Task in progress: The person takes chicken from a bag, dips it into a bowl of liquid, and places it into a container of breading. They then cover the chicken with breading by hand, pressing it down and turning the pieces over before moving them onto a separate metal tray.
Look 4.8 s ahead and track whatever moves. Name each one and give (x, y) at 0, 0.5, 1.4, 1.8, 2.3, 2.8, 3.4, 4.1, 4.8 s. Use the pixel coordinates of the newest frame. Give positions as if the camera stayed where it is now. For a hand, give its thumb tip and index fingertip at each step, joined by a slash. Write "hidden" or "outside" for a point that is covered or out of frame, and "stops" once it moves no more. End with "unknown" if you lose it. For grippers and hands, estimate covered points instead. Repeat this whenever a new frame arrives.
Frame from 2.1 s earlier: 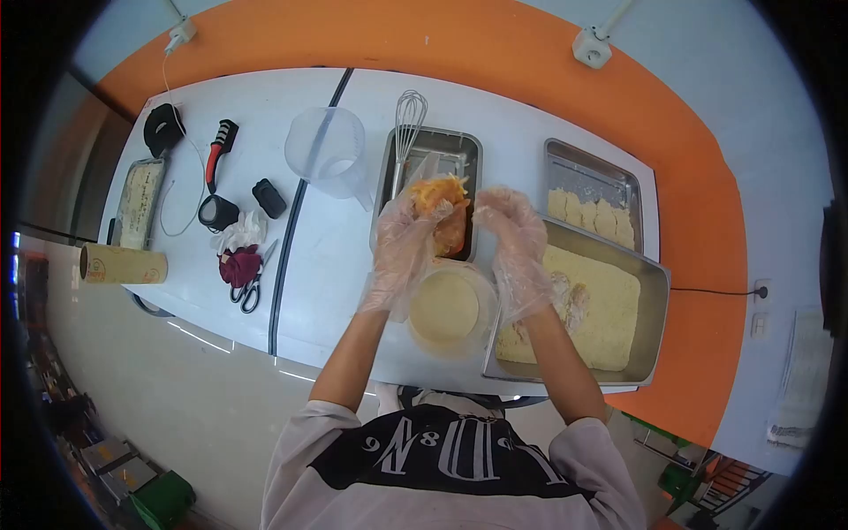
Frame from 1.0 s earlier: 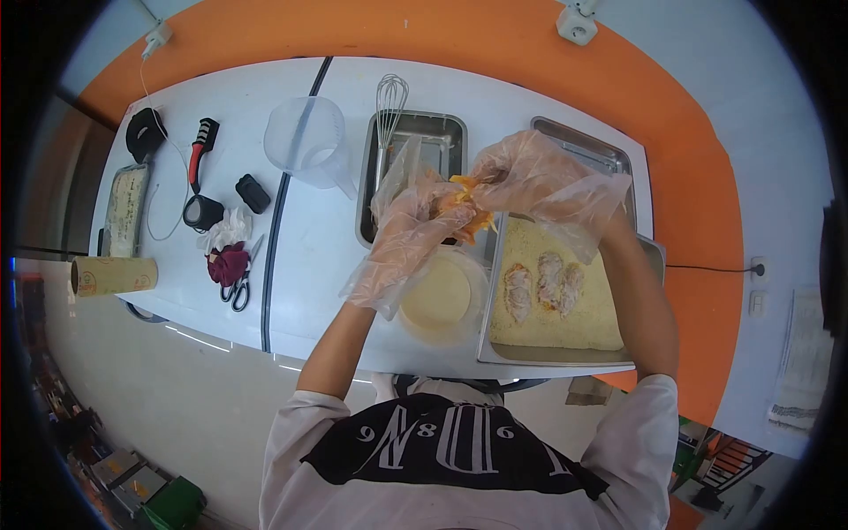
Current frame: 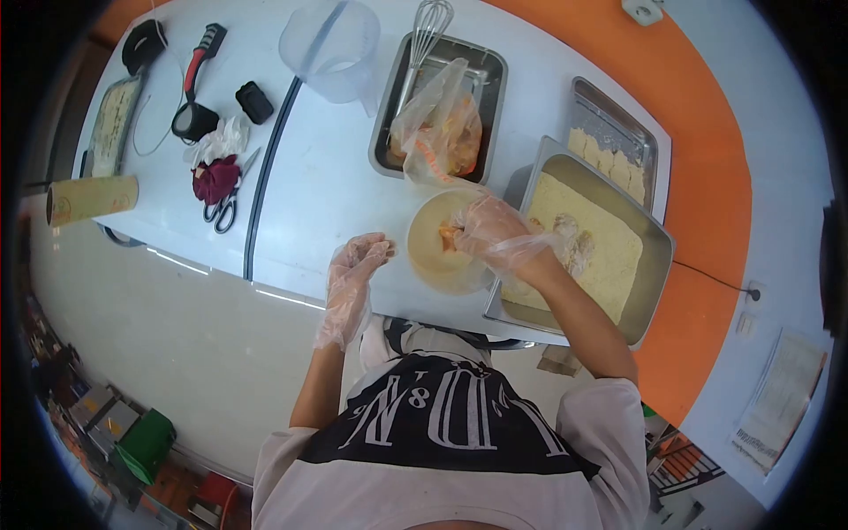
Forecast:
marinated raw chicken piece: (449, 236) (433, 249) (447, 211) (436, 253) (448, 235) (434, 277) (462, 226) (444, 236) (467, 208)
left hand: (381, 240)/(381, 235) (380, 223)/(383, 219) (376, 219)/(380, 214) (378, 222)/(384, 217) (375, 220)/(381, 216) (430, 291)/(435, 293) (429, 284)/(428, 297) stops
right hand: (458, 241)/(468, 238) (449, 233)/(455, 227) (457, 221)/(467, 217) (439, 253)/(443, 251) (466, 227)/(466, 225) (454, 277)/(448, 271) (464, 242)/(460, 238) (439, 249)/(442, 246) (484, 205)/(486, 203)

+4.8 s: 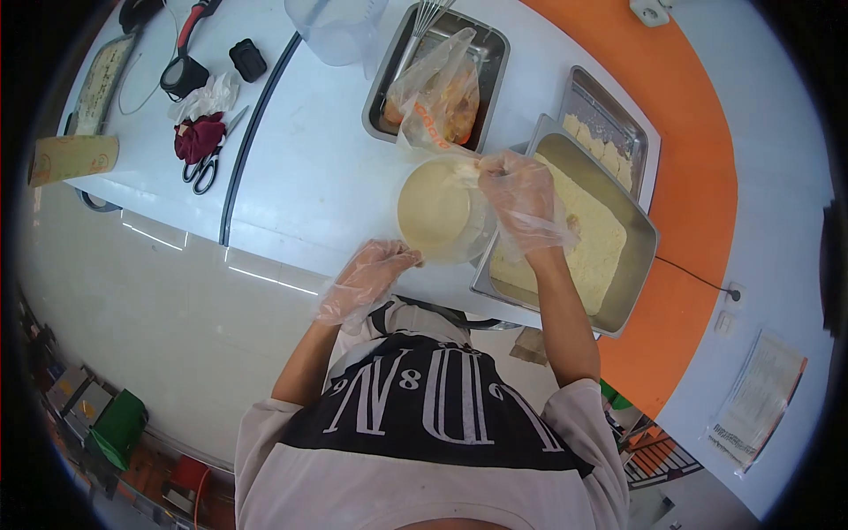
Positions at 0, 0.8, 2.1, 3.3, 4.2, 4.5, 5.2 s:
marinated raw chicken piece: (464, 172) (476, 180) (470, 173) (629, 241) (586, 245) stops
clear plastic bag of chicken: (436, 97) (436, 97) (436, 97) (436, 97) (436, 97) (436, 97) (428, 116)
left hand: (415, 250)/(414, 262) (415, 252)/(411, 262) (425, 269)/(423, 263) (456, 301)/(442, 289) (472, 328)/(456, 307) (396, 273)/(408, 254) (367, 121)/(361, 88)
right hand: (482, 169)/(484, 169) (498, 186)/(496, 183) (502, 184)/(503, 185) (669, 261)/(662, 253) (627, 218)/(620, 208) (556, 104)/(540, 76) (414, 95)/(415, 94)

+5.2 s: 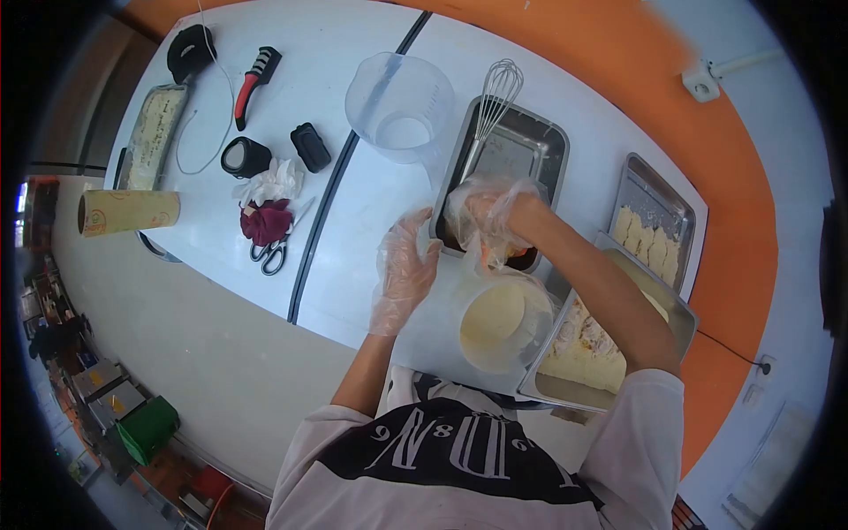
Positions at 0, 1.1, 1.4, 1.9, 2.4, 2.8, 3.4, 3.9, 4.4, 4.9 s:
marinated raw chicken piece: hidden hidden hidden (557, 232) (557, 238) (549, 247) (556, 245) (551, 234) (547, 244) (536, 238)
clear plastic bag of chicken: (492, 233) (504, 209) (527, 225) (547, 228) stops
left hand: (434, 241)/(429, 209) (450, 235)/(464, 220) (461, 251)/(472, 226) (467, 247)/(460, 205) (527, 222)/(551, 220) (543, 225)/(551, 213) (556, 245)/(557, 220) (548, 246)/(548, 226) (544, 243)/(545, 229) (533, 226)/(540, 211)
right hand: (479, 213)/(480, 208) (483, 251)/(488, 254) (470, 263)/(477, 263) (573, 237)/(570, 223) (570, 271)/(578, 248) (560, 295)/(573, 278) (554, 272)/(559, 250) (565, 255)/(564, 243) (585, 240)/(567, 232) (590, 240)/(581, 228)

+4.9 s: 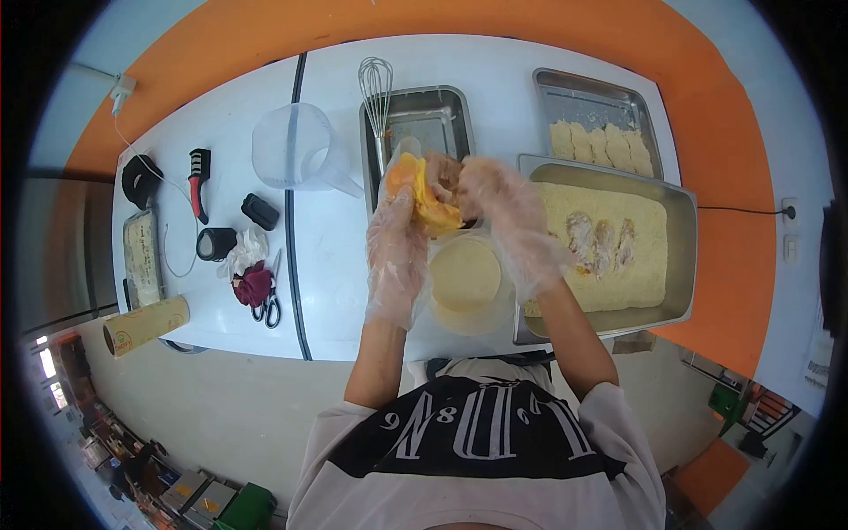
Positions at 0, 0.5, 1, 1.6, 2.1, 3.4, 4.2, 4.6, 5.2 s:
marinated raw chicken piece: (421, 193) (438, 190) (437, 224) (429, 226) (443, 236) (438, 235) (428, 234) (457, 260) (475, 270)
left hand: (405, 185)/(419, 168) (413, 202)/(433, 192) (447, 235)/(443, 206) (443, 237)/(444, 220) (433, 241)/(436, 223) (451, 245)/(437, 221) (439, 245)/(429, 223) (458, 268)/(457, 246) (465, 275)/(468, 254)
right hand: (472, 167)/(468, 162) (466, 183)/(467, 185) (495, 283)/(480, 273) (454, 253)/(459, 215) (469, 243)/(467, 229) (472, 246)/(470, 236) (474, 249)/(481, 220) (489, 237)/(491, 212) (477, 250)/(474, 235)

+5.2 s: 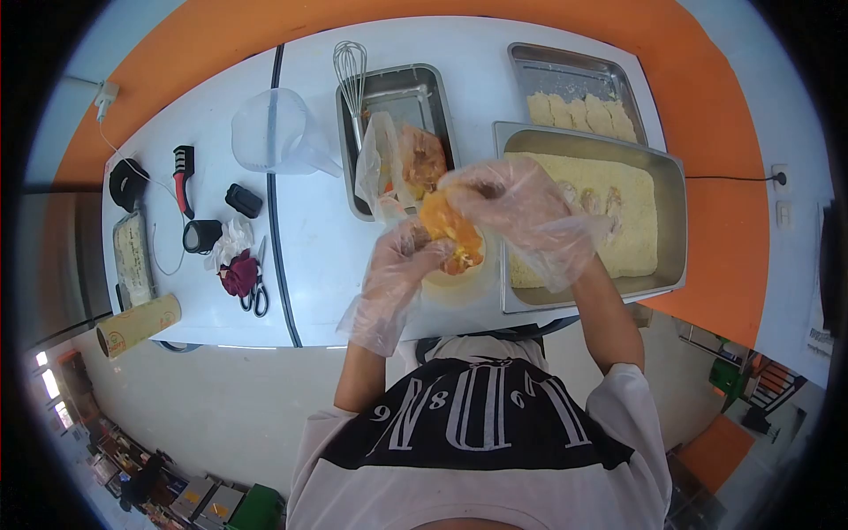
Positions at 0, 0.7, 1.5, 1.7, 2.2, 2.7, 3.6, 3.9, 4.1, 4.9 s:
marinated raw chicken piece: (450, 231) (406, 200) (422, 233) (447, 238) (459, 229) (464, 242) (451, 239) (443, 252) (436, 268) (438, 231)
left hand: (442, 237)/(444, 218) (404, 205)/(395, 188) (414, 237)/(396, 207) (464, 257)/(455, 213) (465, 232)/(463, 212) (459, 247)/(462, 227) (439, 246)/(439, 225) (375, 242)/(374, 231) (382, 258)/(381, 248) (410, 269)/(400, 254)
right hand: (449, 206)/(447, 194) (449, 201)/(444, 195) (460, 215)/(453, 210) (454, 215)/(452, 216) (469, 186)/(477, 172) (478, 200)/(478, 192) (472, 246)/(473, 233) (463, 260)/(465, 252) (451, 250)/(447, 241) (460, 251)/(460, 248)

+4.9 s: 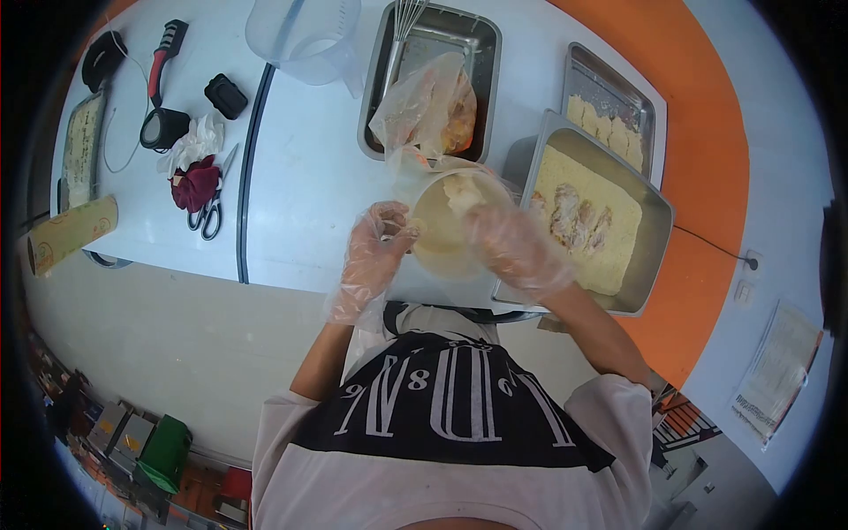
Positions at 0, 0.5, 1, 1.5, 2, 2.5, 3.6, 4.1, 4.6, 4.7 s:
marinated raw chicken piece: (460, 196) (450, 221) (442, 233) (458, 226) (441, 227) (473, 216) (471, 238) (689, 287) (665, 272) (663, 264)
left hand: (415, 228)/(406, 208) (415, 228)/(405, 207) (415, 223)/(405, 205) (414, 224)/(404, 206) (414, 223)/(407, 205) (399, 233)/(409, 240) (405, 255)/(412, 245) (407, 313)/(376, 257) (579, 306)/(566, 282) (578, 302)/(563, 277)
right hand: (478, 225)/(478, 222) (446, 239)/(450, 236) (438, 241)/(446, 240) (467, 229)/(468, 229) (460, 227)/(462, 225) (472, 239)/(477, 230) (500, 217)/(504, 212) (696, 309)/(700, 287) (680, 270)/(680, 264) (676, 256)/(674, 250)

